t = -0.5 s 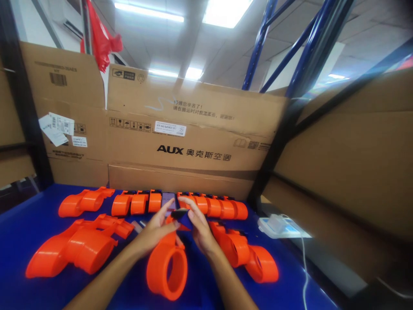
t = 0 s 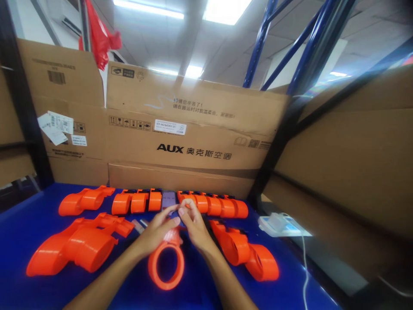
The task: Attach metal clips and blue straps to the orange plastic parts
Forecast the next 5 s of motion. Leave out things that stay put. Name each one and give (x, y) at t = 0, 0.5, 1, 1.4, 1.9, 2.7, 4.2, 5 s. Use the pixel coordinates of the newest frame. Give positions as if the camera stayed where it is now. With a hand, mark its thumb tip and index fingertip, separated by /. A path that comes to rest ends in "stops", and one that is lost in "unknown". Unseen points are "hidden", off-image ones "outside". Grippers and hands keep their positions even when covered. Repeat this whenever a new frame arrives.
orange plastic tape dispenser: (167, 254) (168, 249) (170, 245) (174, 254) (172, 242) (184, 227) (163, 212) (177, 210)
small blue plastic piece: (174, 213) (170, 209) (165, 206) (174, 214) (166, 206) (170, 207) hidden hidden
blue strap: hidden hidden (189, 219) (188, 222) (181, 213) (185, 207) (181, 212) (192, 202)
right hand: (181, 209)/(180, 207) (172, 250)/(180, 248) (184, 218)/(185, 222) (193, 205)/(195, 212) (186, 207)/(179, 207) (187, 210)/(186, 202) (177, 228)/(181, 203) (196, 209)/(180, 199)

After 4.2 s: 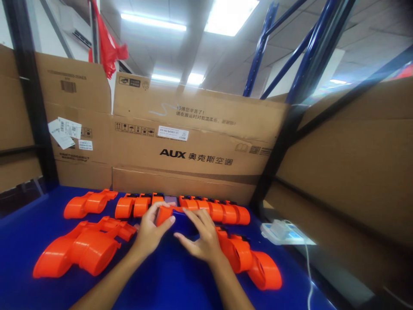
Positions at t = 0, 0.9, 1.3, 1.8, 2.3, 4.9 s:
orange plastic tape dispenser: (165, 216) (178, 214) (140, 197) (110, 197) (109, 203) (109, 203)
orange plastic tape dispenser: (98, 201) (98, 201) (98, 201) hidden hidden (151, 214)
blue strap: (183, 217) (194, 207) (161, 183) hidden hidden hidden
left hand: (174, 216)/(169, 207) (181, 228)/(177, 200) (140, 192)/(143, 183) (116, 191)/(114, 190) (112, 189)/(114, 185) (152, 189)/(151, 197)
right hand: (179, 233)/(183, 208) (198, 214)/(182, 204) (208, 208)/(187, 207) (205, 212)/(184, 221) (208, 211)/(187, 221) (169, 237)/(158, 233)

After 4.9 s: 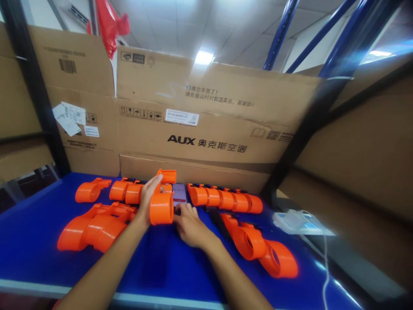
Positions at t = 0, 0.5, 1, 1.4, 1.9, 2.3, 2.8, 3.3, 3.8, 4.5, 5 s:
orange plastic tape dispenser: (162, 201) (164, 204) (164, 204) (164, 205) (164, 206) (165, 206) (176, 217) (180, 223) (184, 229) (181, 224) (171, 213)
metal blade strip: hidden hidden hidden hidden (178, 219) (180, 217) (200, 194) (203, 192) (199, 195) (191, 191) (179, 183)
left hand: (162, 177)/(160, 185) (164, 178)/(161, 184) (164, 178)/(162, 184) (164, 179)/(162, 186) (165, 180)/(163, 186) (167, 180)/(165, 185) (179, 189)/(179, 189) (184, 194)/(184, 194) (189, 199)/(189, 200) (185, 195)/(189, 193) unknown
right hand: (179, 223)/(168, 219) (176, 230)/(179, 221) (179, 221)/(178, 222) (182, 221)/(181, 222) (183, 221)/(179, 219) (185, 221)/(178, 218) (200, 196)/(200, 191) (205, 195)/(204, 190) (200, 198)/(199, 193) (202, 199)/(199, 195) (194, 203)/(189, 197)

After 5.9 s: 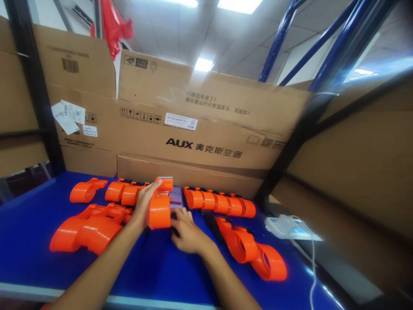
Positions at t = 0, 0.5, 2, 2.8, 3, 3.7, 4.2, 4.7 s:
orange plastic tape dispenser: (160, 206) (162, 208) (157, 210) (173, 220) (175, 224) (167, 219) stops
metal blade strip: (166, 178) (167, 179) (164, 173) (176, 185) (178, 188) (172, 184) stops
black clip: hidden hidden hidden (191, 188) (184, 192) (171, 189) stops
left hand: (162, 181)/(161, 188) (165, 183)/(165, 187) (159, 180)/(158, 185) (176, 191)/(175, 189) (180, 196)/(180, 190) (173, 192)/(172, 190) stops
right hand: (173, 233)/(161, 222) (174, 226)/(168, 216) unknown

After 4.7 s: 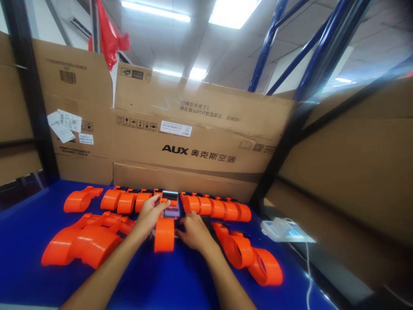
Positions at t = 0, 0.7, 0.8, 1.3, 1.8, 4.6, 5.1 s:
small blue plastic piece: hidden (184, 203) (184, 201) (182, 203) (181, 202) (162, 194) (168, 197)
blue strap: hidden hidden hidden hidden hidden (191, 207) (189, 215)
left hand: (172, 199)/(170, 197) (174, 200)/(169, 193) (174, 200)/(169, 193) (175, 204)/(169, 195) (175, 203)/(168, 195) (163, 193)/(178, 197) (168, 197)/(171, 194)
right hand: (177, 228)/(181, 228) (183, 206)/(179, 208) (184, 205)/(179, 205) (181, 209)/(181, 194) (183, 211)/(183, 193) (204, 204)/(209, 204) (195, 200)/(183, 207)

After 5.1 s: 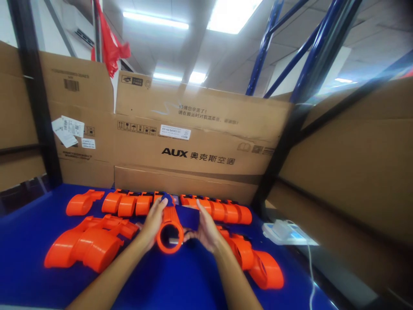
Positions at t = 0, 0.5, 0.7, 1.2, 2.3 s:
orange plastic tape dispenser: (170, 229) (175, 223) (177, 221) (182, 220) (165, 203)
blue strap: (188, 217) (182, 205) (180, 203) (179, 203) (183, 212)
right hand: (193, 202)/(182, 209) (188, 206)/(183, 198) (186, 209)/(184, 198) (187, 210)/(185, 199) (181, 221)/(185, 199)

